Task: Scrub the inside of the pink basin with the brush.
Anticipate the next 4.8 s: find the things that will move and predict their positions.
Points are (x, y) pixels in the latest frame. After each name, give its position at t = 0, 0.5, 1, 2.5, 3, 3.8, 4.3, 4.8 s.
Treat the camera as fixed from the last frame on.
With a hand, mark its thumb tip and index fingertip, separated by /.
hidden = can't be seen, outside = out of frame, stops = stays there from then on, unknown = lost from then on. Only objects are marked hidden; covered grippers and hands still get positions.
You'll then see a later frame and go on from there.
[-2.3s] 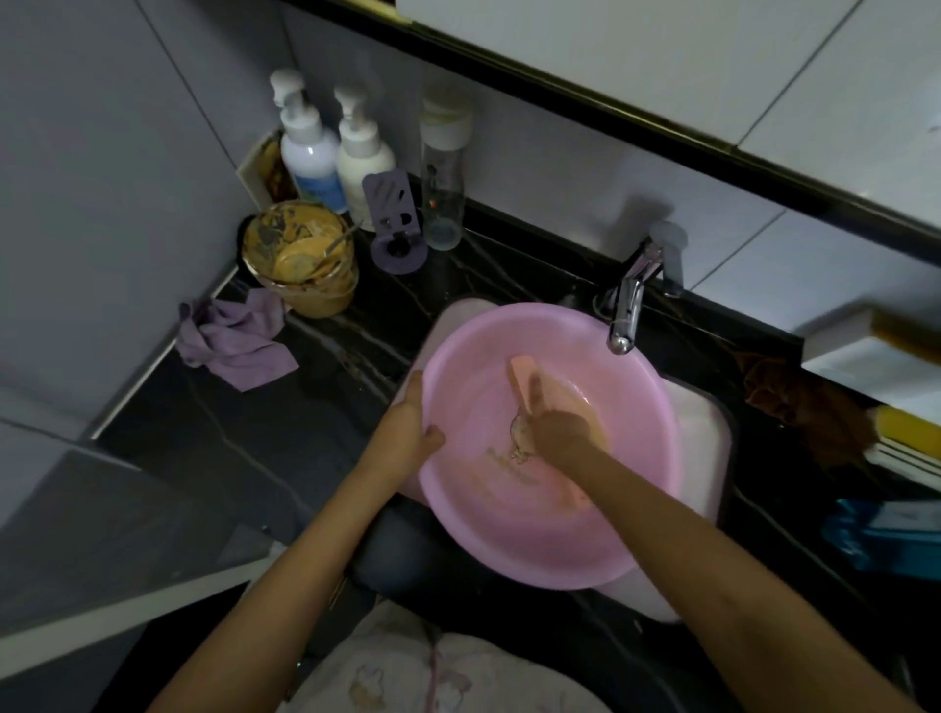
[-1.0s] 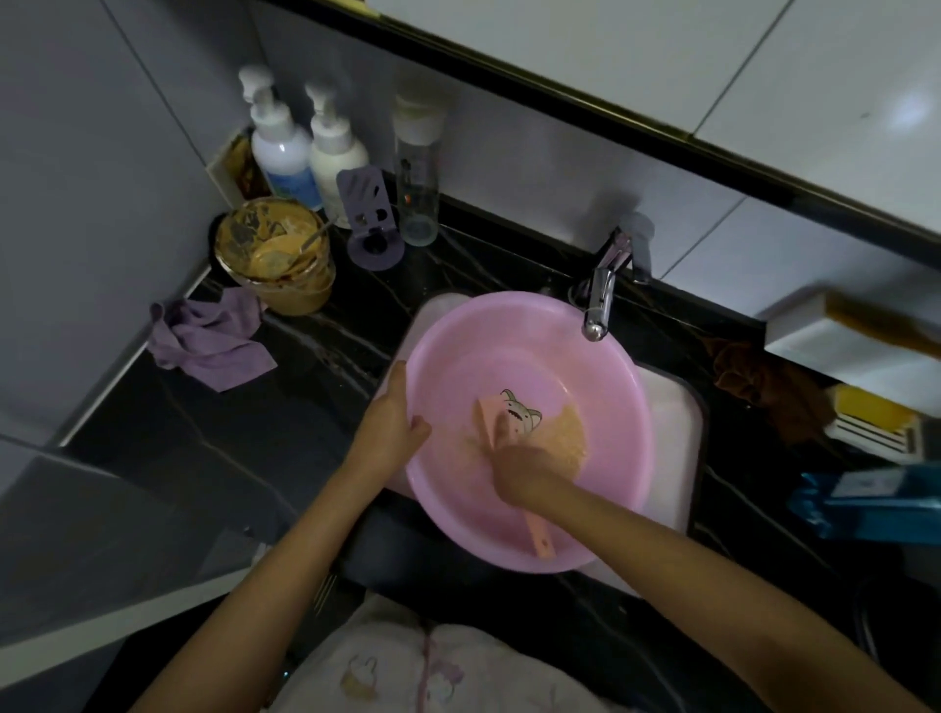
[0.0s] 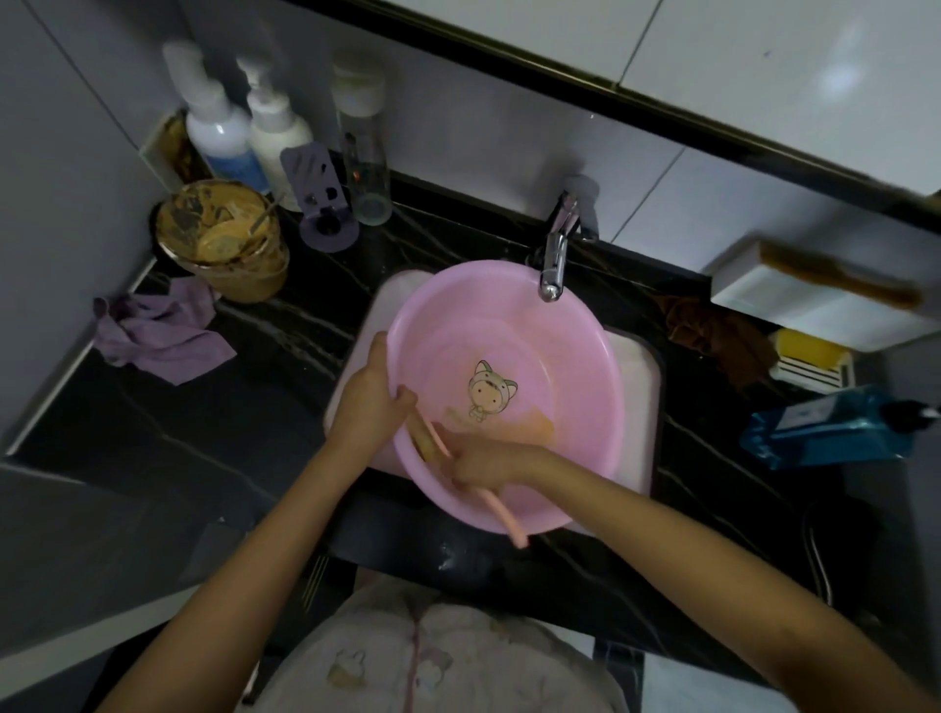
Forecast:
pink plastic basin: (504, 394) (502, 393) (480, 363) (481, 367) (474, 367) (474, 371) (478, 374) (483, 372)
peach scrub brush: (463, 473) (605, 451) (548, 442) (546, 463) (525, 529) (552, 502) (563, 475) (570, 476)
left hand: (414, 383)/(400, 334) (411, 381)/(401, 328) (398, 370)/(402, 309) (400, 364)/(399, 300) (392, 365)/(384, 305) (392, 369)/(386, 303) (399, 371)/(394, 302) (400, 371)/(393, 303)
right hand: (450, 467)/(431, 431) (597, 442)/(593, 440) (540, 438)/(531, 429) (526, 448)/(533, 463) (511, 510)/(495, 510) (541, 498)/(530, 486) (565, 475)/(550, 440) (586, 486)/(555, 446)

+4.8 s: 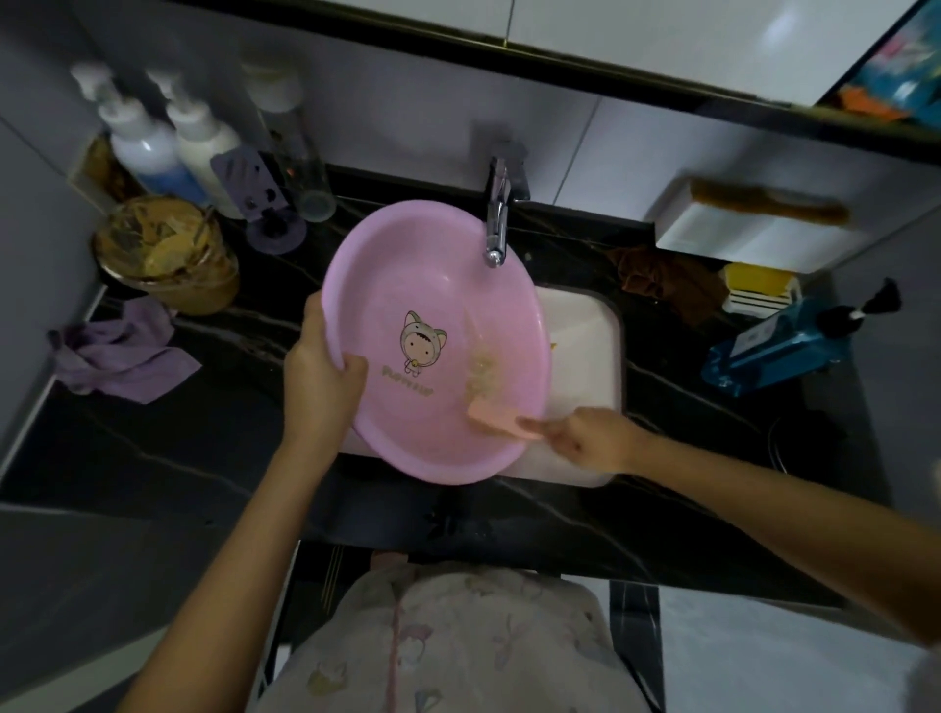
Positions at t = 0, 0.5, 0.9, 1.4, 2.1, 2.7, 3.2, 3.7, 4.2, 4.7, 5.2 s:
pink plastic basin: (435, 341) (450, 342) (449, 343) (455, 359) (452, 364) (448, 363) (431, 334) stops
peach scrub brush: (541, 431) (550, 381) (540, 348) (429, 412) (552, 415) (513, 449) (486, 417) (516, 354) (504, 377) (472, 452) (527, 419)
left hand: (355, 352)/(336, 287) (364, 350)/(349, 283) (364, 351)/(349, 281) (364, 358)/(352, 292) (360, 308)/(347, 251) (367, 357)/(349, 289) (348, 302)/(349, 237) (345, 302)/(346, 228) stops
right hand: (558, 438)/(522, 405) (552, 381)/(525, 374) (535, 365)/(518, 330) (424, 421)/(394, 389) (548, 412)/(541, 404) (514, 443)/(489, 441) (485, 415)/(470, 411) (514, 355)/(498, 335) (499, 374)/(494, 368) (471, 456)/(439, 444) (544, 422)/(514, 404)

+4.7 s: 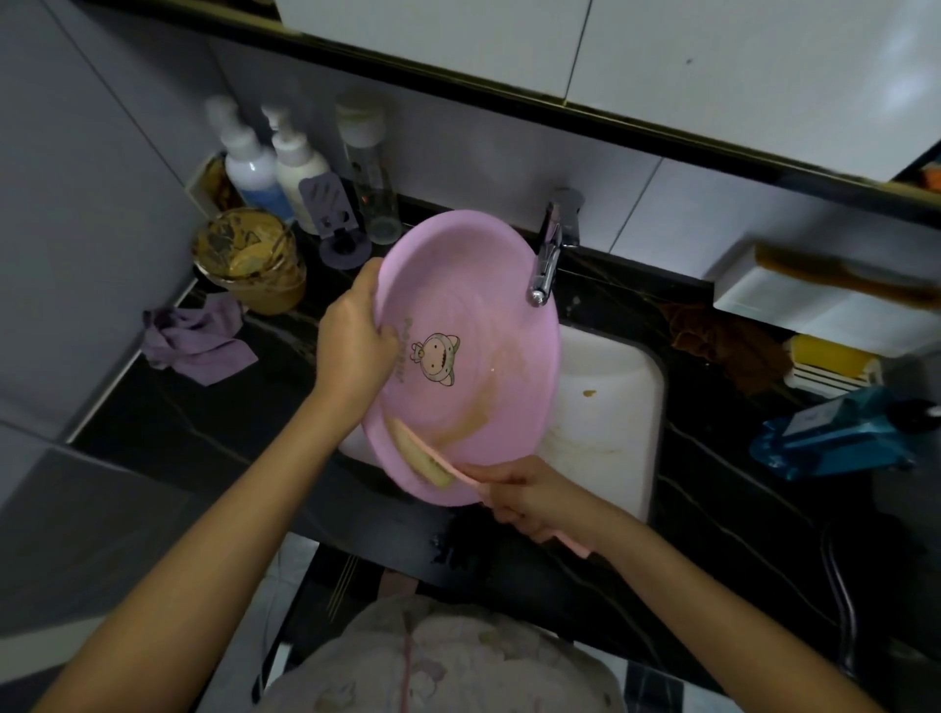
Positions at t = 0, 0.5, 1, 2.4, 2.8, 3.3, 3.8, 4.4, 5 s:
pink plastic basin: (460, 357) (460, 357) (460, 359) (455, 358) (454, 358) (454, 357) (455, 358) (451, 359) (463, 393)
peach scrub brush: (482, 485) (549, 463) (522, 454) (571, 333) (559, 398) (492, 465) (555, 319) (502, 457) (566, 378)
left hand: (389, 316)/(392, 257) (387, 316)/(395, 256) (389, 317)/(396, 259) (379, 320)/(388, 253) (378, 319)/(386, 256) (376, 317)/(386, 253) (376, 318)/(387, 251) (402, 434)/(356, 366) (390, 306)/(418, 254)
right hand: (481, 489)/(452, 471) (566, 470)/(539, 445) (521, 453)/(509, 438) (585, 340)/(549, 315) (563, 409)/(542, 378) (493, 463)/(476, 447) (572, 331)/(536, 306) (500, 456)/(486, 443) (548, 367)/(563, 371)

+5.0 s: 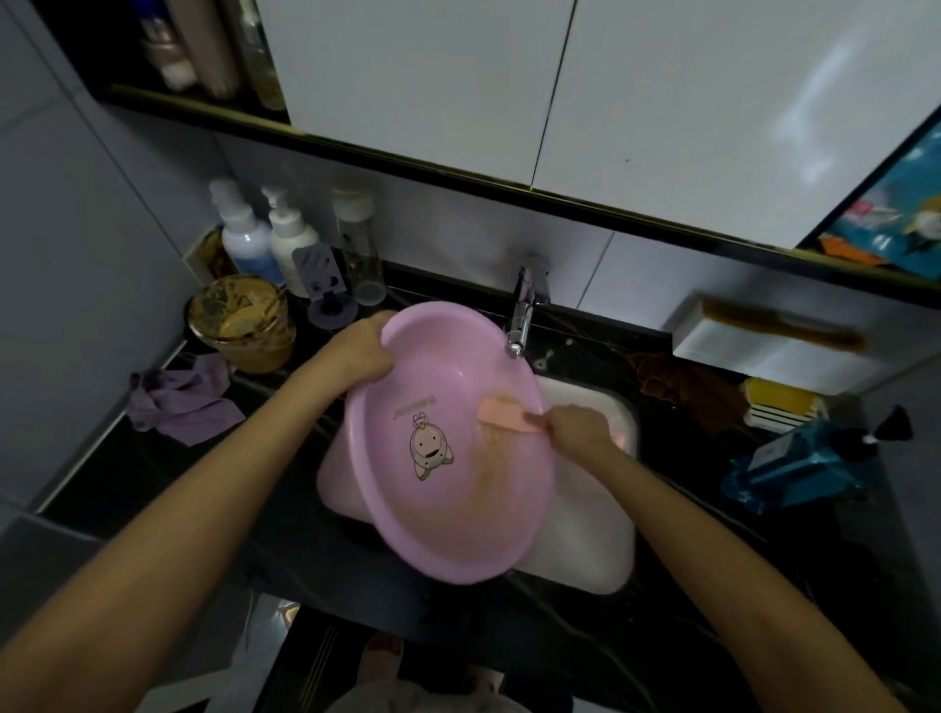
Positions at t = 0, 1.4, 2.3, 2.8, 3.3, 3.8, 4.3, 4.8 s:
pink plastic basin: (450, 441) (445, 439) (445, 428) (422, 389) stops
peach scrub brush: (545, 425) (521, 367) (521, 492) (469, 460) (508, 477) (477, 500) (491, 456) (434, 498)
left hand: (380, 361)/(405, 313) (393, 332)/(412, 304) (370, 408)/(375, 334) (369, 339)/(399, 270) (361, 333)/(393, 268) (363, 333)/(392, 267) stops
right hand: (529, 414)/(543, 419) (525, 399)/(501, 365) (515, 488)/(498, 477) (465, 467)/(453, 440) (518, 481)/(497, 458) (484, 505)/(463, 481) (485, 455)/(480, 445) (428, 488)/(423, 473)

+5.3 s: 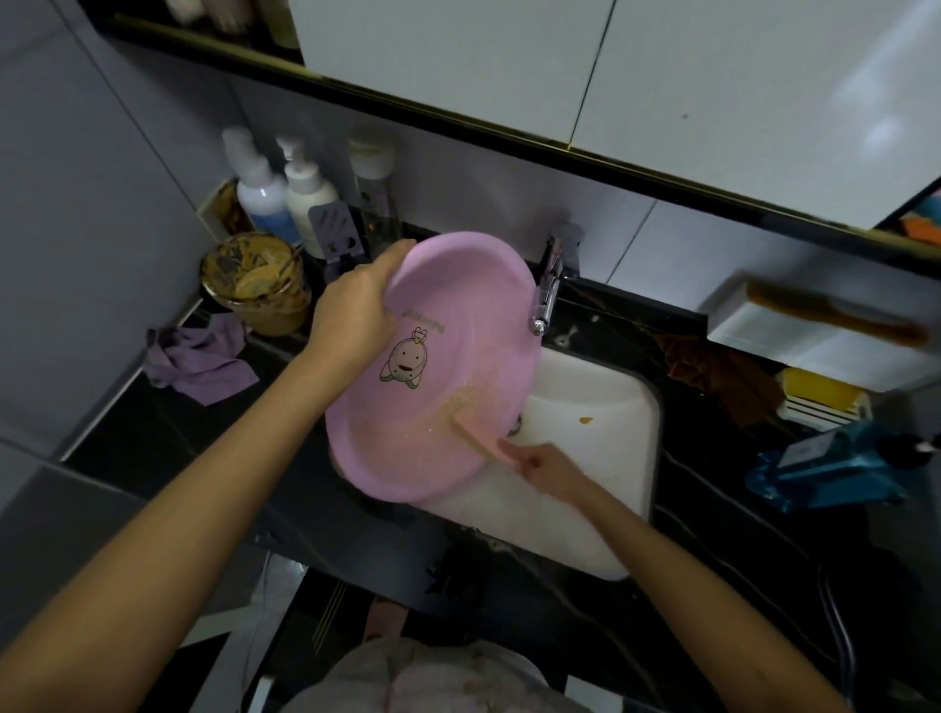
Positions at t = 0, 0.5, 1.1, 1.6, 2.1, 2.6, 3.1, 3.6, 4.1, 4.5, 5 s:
peach scrub brush: (513, 457) (549, 399) (538, 394) (553, 365) (506, 456) (435, 475) (542, 383) (557, 373) (537, 433) (545, 420) (411, 475)
left hand: (375, 299)/(407, 231) (375, 299)/(410, 233) (374, 300)/(406, 234) (373, 299)/(409, 233) (364, 420)/(340, 353) (353, 300)/(376, 265) (390, 289)/(409, 263) stops
right hand: (522, 459)/(502, 442) (565, 407)/(533, 382) (546, 405)/(513, 375) (567, 382)/(534, 343) (510, 466)/(493, 431) (430, 467)/(416, 448) (552, 392)/(521, 359) (570, 391)/(536, 354) (549, 439)/(525, 405) (560, 430)/(540, 389) (412, 478)/(384, 446)

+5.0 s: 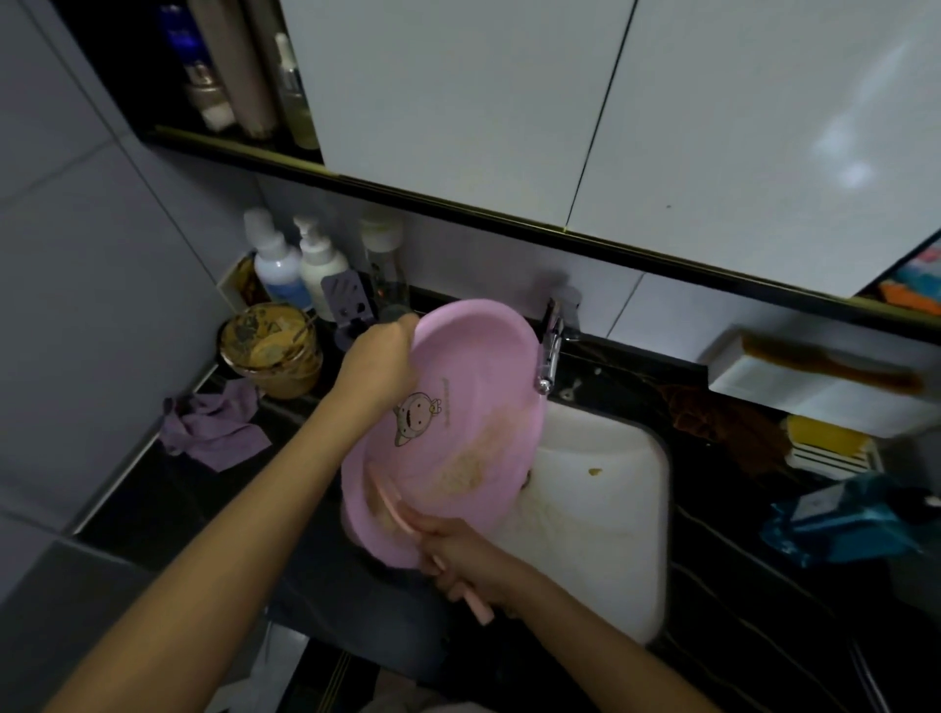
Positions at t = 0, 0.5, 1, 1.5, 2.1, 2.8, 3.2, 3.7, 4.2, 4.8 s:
pink plastic basin: (443, 432) (442, 434) (434, 435) (419, 422) (476, 481) stops
peach scrub brush: (423, 541) (524, 430) (418, 530) (489, 429) (523, 473) (541, 495) (535, 478) (546, 471) (477, 511) (544, 456)
left hand: (401, 361)/(417, 332) (399, 362)/(416, 335) (411, 356)/(424, 329) (365, 340)/(386, 334) (379, 464)/(386, 439) (392, 474)/(390, 445) (399, 471)/(389, 446) (392, 473)/(386, 452) (386, 477)/(388, 451) (385, 478)/(390, 451)
right hand: (425, 545)/(396, 511) (528, 446)/(516, 401) (404, 526)/(406, 491) (486, 433)/(495, 398) (519, 470)/(528, 443) (538, 496)/(529, 466) (535, 481)/(528, 444) (544, 470)/(535, 441) (468, 507)/(469, 477) (547, 460)/(526, 426)

